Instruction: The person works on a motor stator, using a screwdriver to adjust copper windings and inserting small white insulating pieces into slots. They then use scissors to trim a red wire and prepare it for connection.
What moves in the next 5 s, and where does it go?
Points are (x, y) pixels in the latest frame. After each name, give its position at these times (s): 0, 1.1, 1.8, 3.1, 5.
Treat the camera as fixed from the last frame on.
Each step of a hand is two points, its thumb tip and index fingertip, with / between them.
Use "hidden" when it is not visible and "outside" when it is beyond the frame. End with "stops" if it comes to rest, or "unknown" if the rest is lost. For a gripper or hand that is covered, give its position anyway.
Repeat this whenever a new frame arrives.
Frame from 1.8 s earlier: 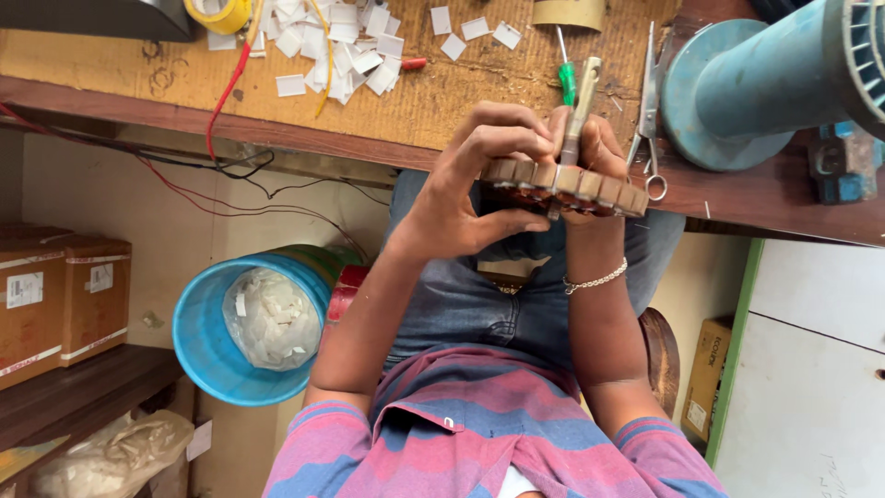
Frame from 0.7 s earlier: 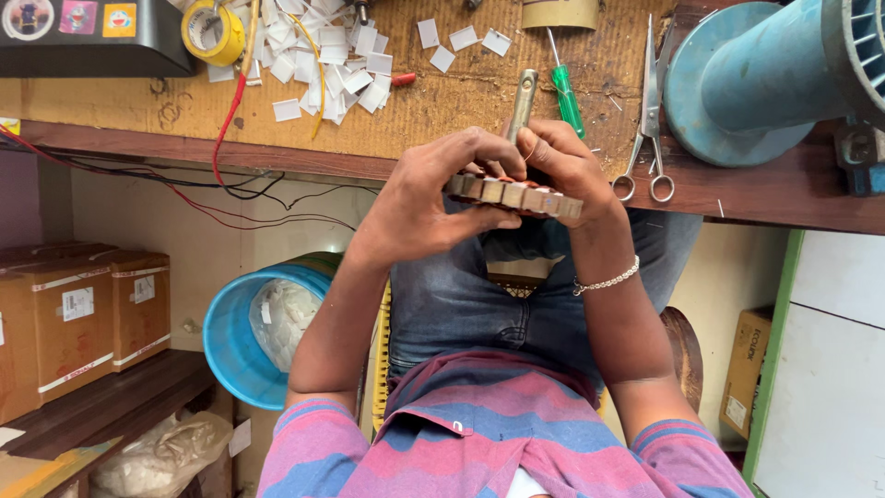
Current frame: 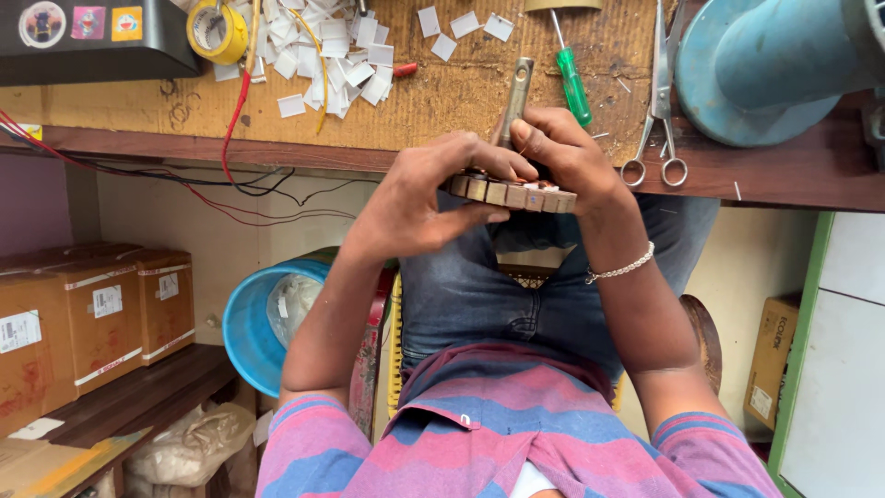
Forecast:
motor stator with copper windings and shaft: (513, 191) (513, 167) (503, 147) (494, 76) (511, 72)
left hand: (502, 215)/(507, 174) (509, 188)/(531, 145) (496, 177)/(504, 126) (281, 226)/(258, 200) unknown
right hand: (519, 126)/(508, 149) (509, 94)/(524, 122) (494, 76)/(514, 105) (475, 72)/(483, 61) (650, 83)/(640, 81)

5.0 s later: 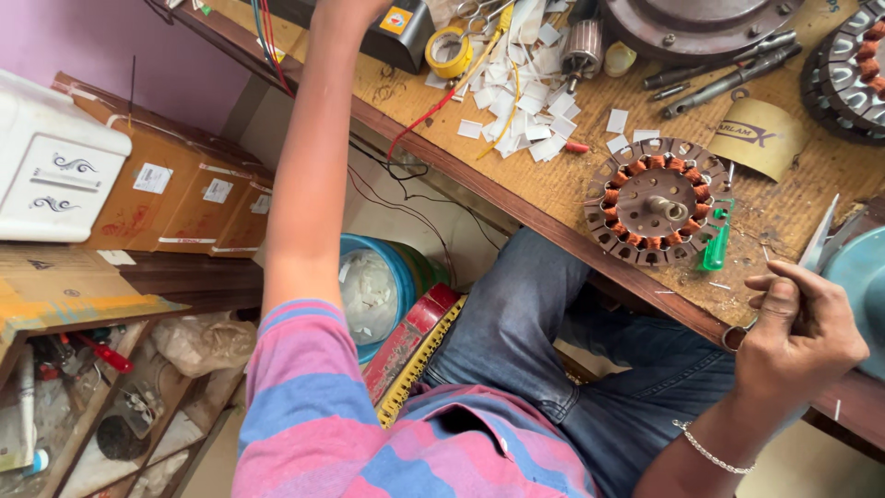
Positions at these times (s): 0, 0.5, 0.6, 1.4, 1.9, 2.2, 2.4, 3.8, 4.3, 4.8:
motor stator with copper windings and shaft: (655, 202) (655, 202) (655, 202) (655, 202) (655, 202) (655, 202) (655, 202) (655, 202) (655, 202) (672, 242)
small white insulating piece: hidden hidden hidden (562, 271) (571, 306) (562, 317) (556, 315) hidden (608, 360) (685, 381)
right hand: (786, 276)/(776, 269) (785, 273)/(776, 265) (784, 274)/(775, 266) (561, 295)/(567, 282) (568, 309)/(579, 301) (570, 318)/(573, 318) (562, 320)/(564, 319) (559, 363)/(563, 359) (626, 362)/(607, 352) (701, 387)/(688, 375)

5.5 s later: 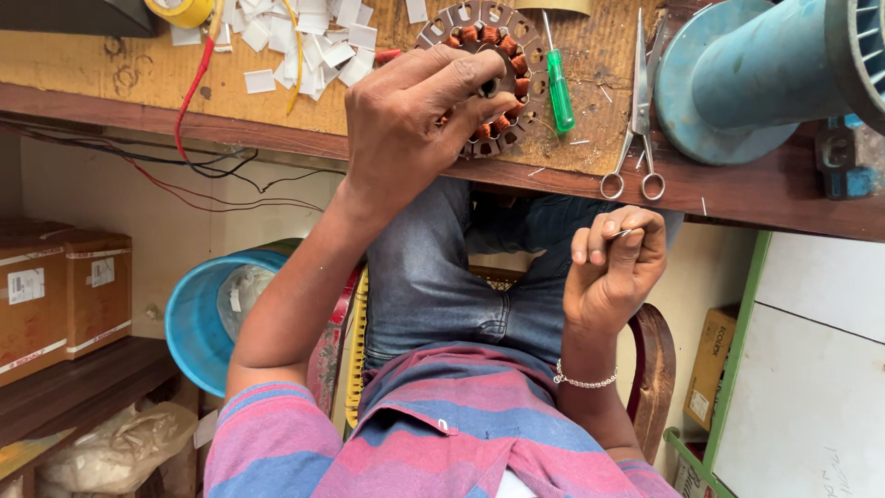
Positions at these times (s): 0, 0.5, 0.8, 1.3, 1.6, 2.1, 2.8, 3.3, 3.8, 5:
motor stator with copper windings and shaft: (481, 83) (477, 87) (467, 83) (463, 79) (468, 84) (458, 75) (447, 69) (449, 61) (457, 62) (475, 58)
small white insulating piece: (621, 232) (636, 222) (631, 219) (580, 213) (512, 124) (490, 126) hidden hidden hidden hidden
left hand: (509, 101)/(498, 61) (496, 118)/(493, 72) (496, 160)/(509, 131) (465, 129)/(469, 114) (457, 113)/(458, 103) (456, 103)/(449, 100) (454, 115)/(448, 108) (455, 112)/(455, 106) (456, 114)/(456, 107) (468, 118)/(471, 110)
right hand: (638, 235)/(626, 227) (649, 226)/(640, 219) (648, 225)/(635, 220) (594, 206)/(586, 202) (521, 117)/(526, 116) (494, 126)/(503, 123) (491, 133)/(493, 115) (483, 118)/(479, 105) (491, 115)/(490, 110) (511, 110)/(518, 80)

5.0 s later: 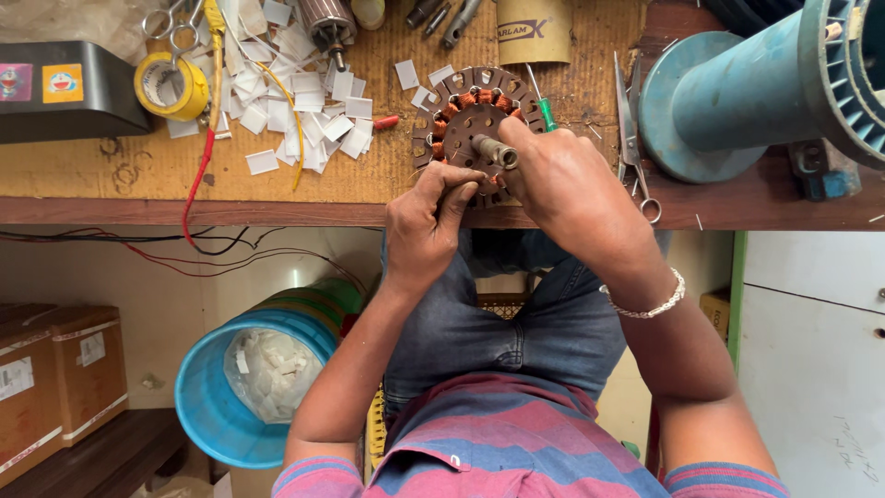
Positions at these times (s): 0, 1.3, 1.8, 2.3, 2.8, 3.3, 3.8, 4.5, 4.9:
motor stator with copper windings and shaft: (478, 133) (485, 146) (496, 156) (498, 156) (498, 156) (498, 156) (498, 156) (475, 156) (471, 156)
left hand: (475, 183)/(477, 175) (468, 186)/(472, 184) (468, 187)/(476, 186) (382, 165)/(397, 162) (285, 279)/(294, 262) (517, 233)/(566, 209) (493, 198)/(495, 189) (501, 222)/(494, 172) (511, 215)/(495, 173)
right hand: (513, 169)/(517, 144) (544, 153)/(556, 147) (511, 168)/(519, 153) (606, 200)/(602, 188) (626, 203)/(605, 197) (559, 212)/(560, 207) (556, 213)/(561, 202) (593, 207)/(595, 214) (601, 208)/(595, 214)

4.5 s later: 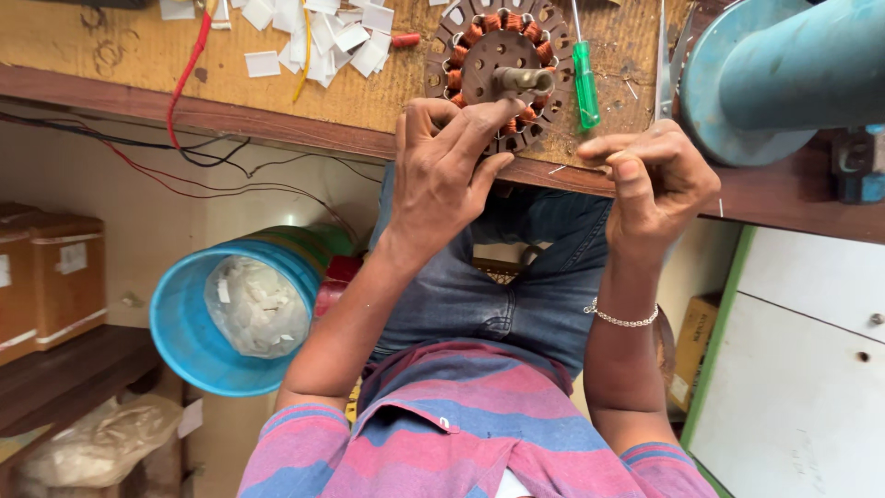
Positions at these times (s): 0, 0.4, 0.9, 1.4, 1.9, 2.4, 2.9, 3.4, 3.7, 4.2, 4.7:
motor stator with copper windings and shaft: (499, 72) (495, 72) (486, 67) (481, 63) (479, 64) (479, 64) (479, 63) (478, 62) (484, 63) stops
left hand: (513, 160)/(518, 94) (526, 153)/(518, 97) (526, 132)/(507, 92) (520, 131)/(509, 85) (521, 128)/(508, 89) (521, 129)/(506, 89) (518, 128)/(511, 98) (519, 128)/(514, 105) (519, 130)/(518, 109) (516, 131)/(518, 118) (515, 135)/(518, 116)
right hand: (620, 150)/(619, 162) (628, 153)/(619, 163) (598, 158)/(598, 173) (544, 139)/(559, 150) (538, 144)/(553, 148) (535, 144)/(552, 145) (539, 145)/(552, 150) (558, 128)/(555, 125) (558, 110)/(559, 115) (576, 160)/(602, 96) (565, 133)/(588, 86)

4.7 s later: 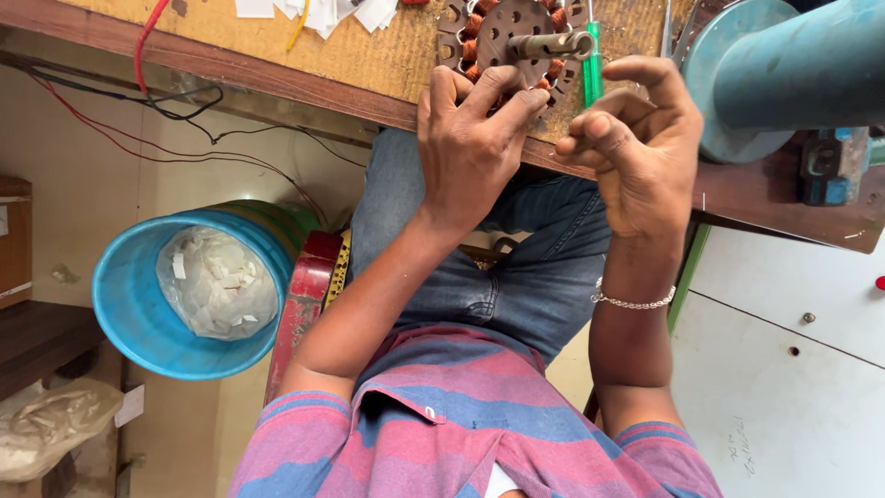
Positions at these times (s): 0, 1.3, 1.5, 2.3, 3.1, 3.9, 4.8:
green-handled screwdriver: (592, 58) (592, 58) (592, 58) (592, 88) (602, 88) stops
right hand: (593, 112)/(615, 68) (566, 189)/(563, 133) (590, 125)/(606, 69) (584, 137)/(610, 109) (583, 148)/(608, 121) (591, 139)/(611, 112) (567, 117)/(576, 103)

